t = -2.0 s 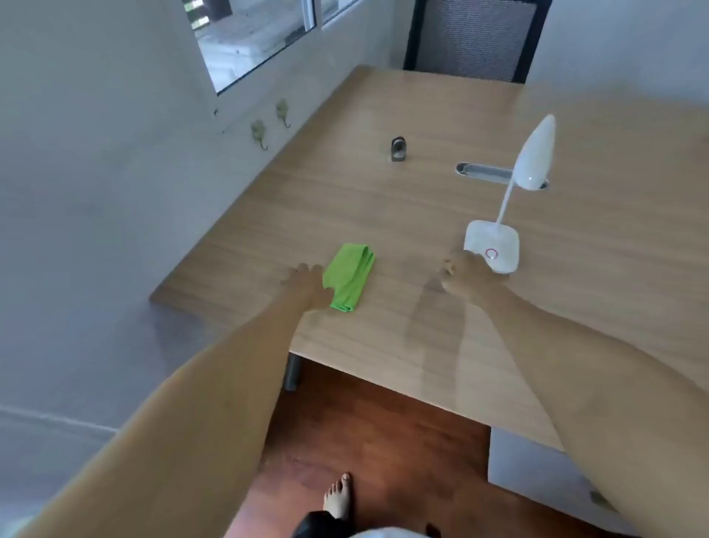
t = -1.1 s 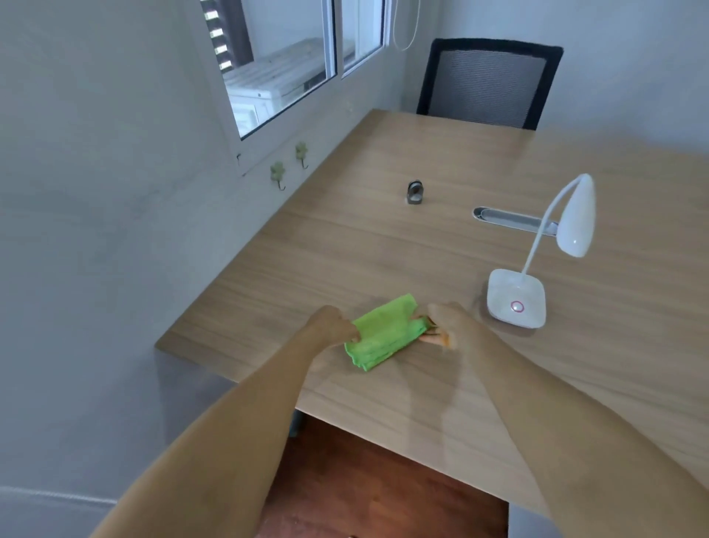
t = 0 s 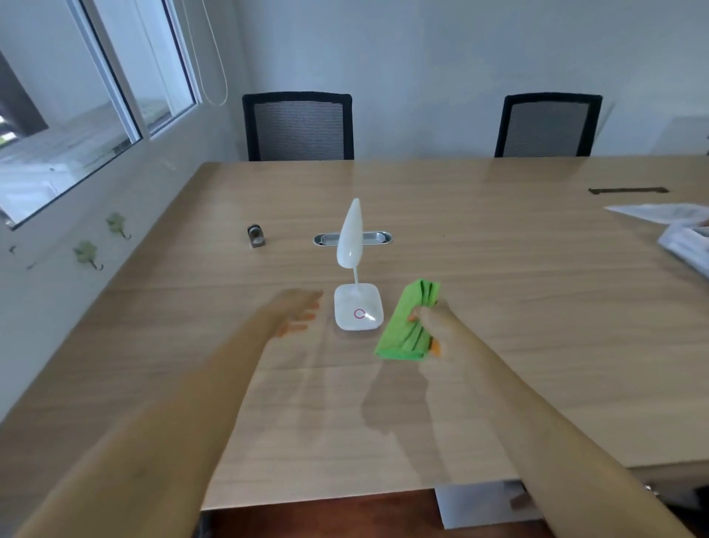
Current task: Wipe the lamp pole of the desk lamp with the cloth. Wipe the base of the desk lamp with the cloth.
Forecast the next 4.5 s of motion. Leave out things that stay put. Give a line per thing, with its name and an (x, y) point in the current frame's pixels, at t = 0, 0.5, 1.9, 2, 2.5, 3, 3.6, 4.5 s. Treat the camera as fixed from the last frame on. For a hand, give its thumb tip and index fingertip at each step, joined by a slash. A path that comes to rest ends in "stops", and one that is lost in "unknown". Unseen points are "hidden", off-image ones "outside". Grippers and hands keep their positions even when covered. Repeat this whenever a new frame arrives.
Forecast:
green cloth: (408, 321) (369, 198) (345, 278) (352, 238) (353, 270) (340, 270) (339, 270) (373, 313)
left hand: (323, 292)/(324, 299) (323, 168)/(357, 199) (319, 163)/(363, 203) (320, 164)/(362, 204) (321, 162)/(361, 203) (322, 160)/(361, 202) (321, 159)/(361, 203) (314, 184)/(342, 213)
right hand: (412, 317)/(413, 308) (404, 216)/(375, 181) (390, 280)/(353, 270) (397, 245)/(361, 229) (395, 274)/(359, 261) (384, 280)/(348, 267) (384, 281)/(347, 270) (403, 319)/(378, 302)

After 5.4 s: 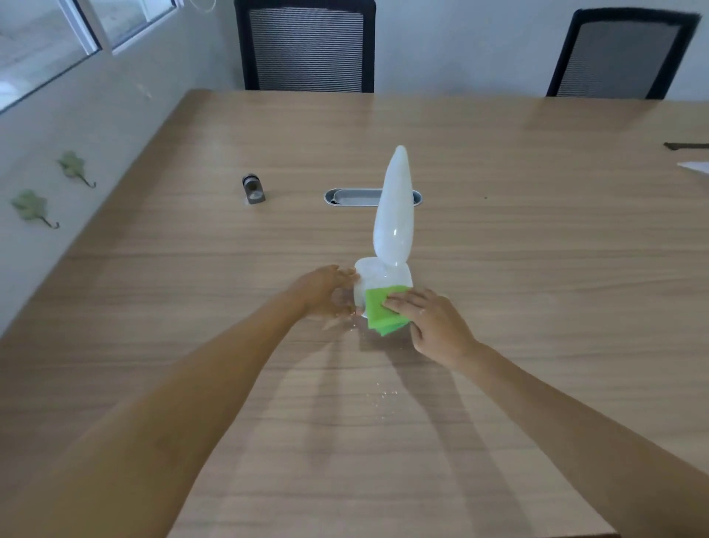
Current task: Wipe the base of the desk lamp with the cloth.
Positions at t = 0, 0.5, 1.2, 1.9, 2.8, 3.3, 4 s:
green cloth: (385, 310) (376, 286) (380, 307) (412, 332) (393, 286) (388, 284) (377, 314)
left hand: (354, 310)/(360, 272) (358, 309)/(360, 270) (355, 308)/(357, 269) (358, 310)/(356, 269) (365, 300)/(360, 264) (366, 298)/(361, 264) (352, 310)/(355, 276)
right hand: (419, 320)/(386, 300) (402, 294)/(375, 272) (405, 312)/(375, 289) (444, 331)/(409, 307) (418, 304)/(396, 278) (415, 296)/(392, 270) (396, 322)/(371, 300)

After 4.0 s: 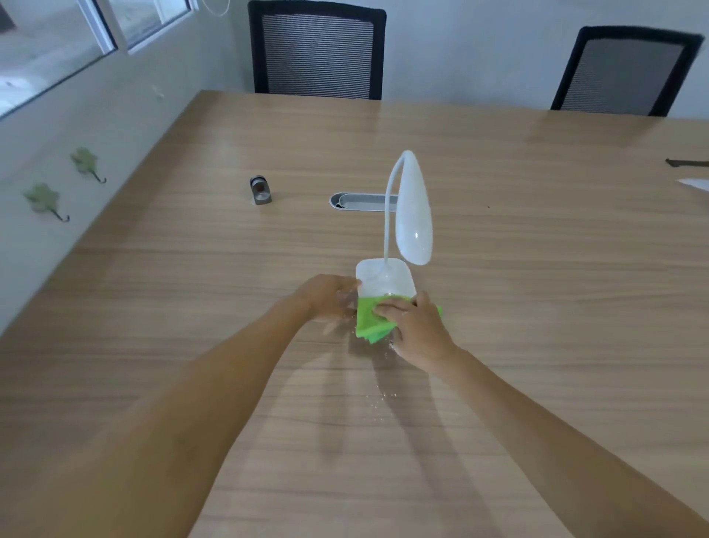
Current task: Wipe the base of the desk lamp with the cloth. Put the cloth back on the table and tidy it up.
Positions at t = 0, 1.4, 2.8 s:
green cloth: (379, 317) (360, 349) (201, 369)
left hand: (355, 313)/(358, 279) (325, 329)/(319, 328) (325, 330)/(311, 295)
right hand: (398, 326)/(373, 304) (365, 351)/(358, 330) (391, 327)/(401, 296)

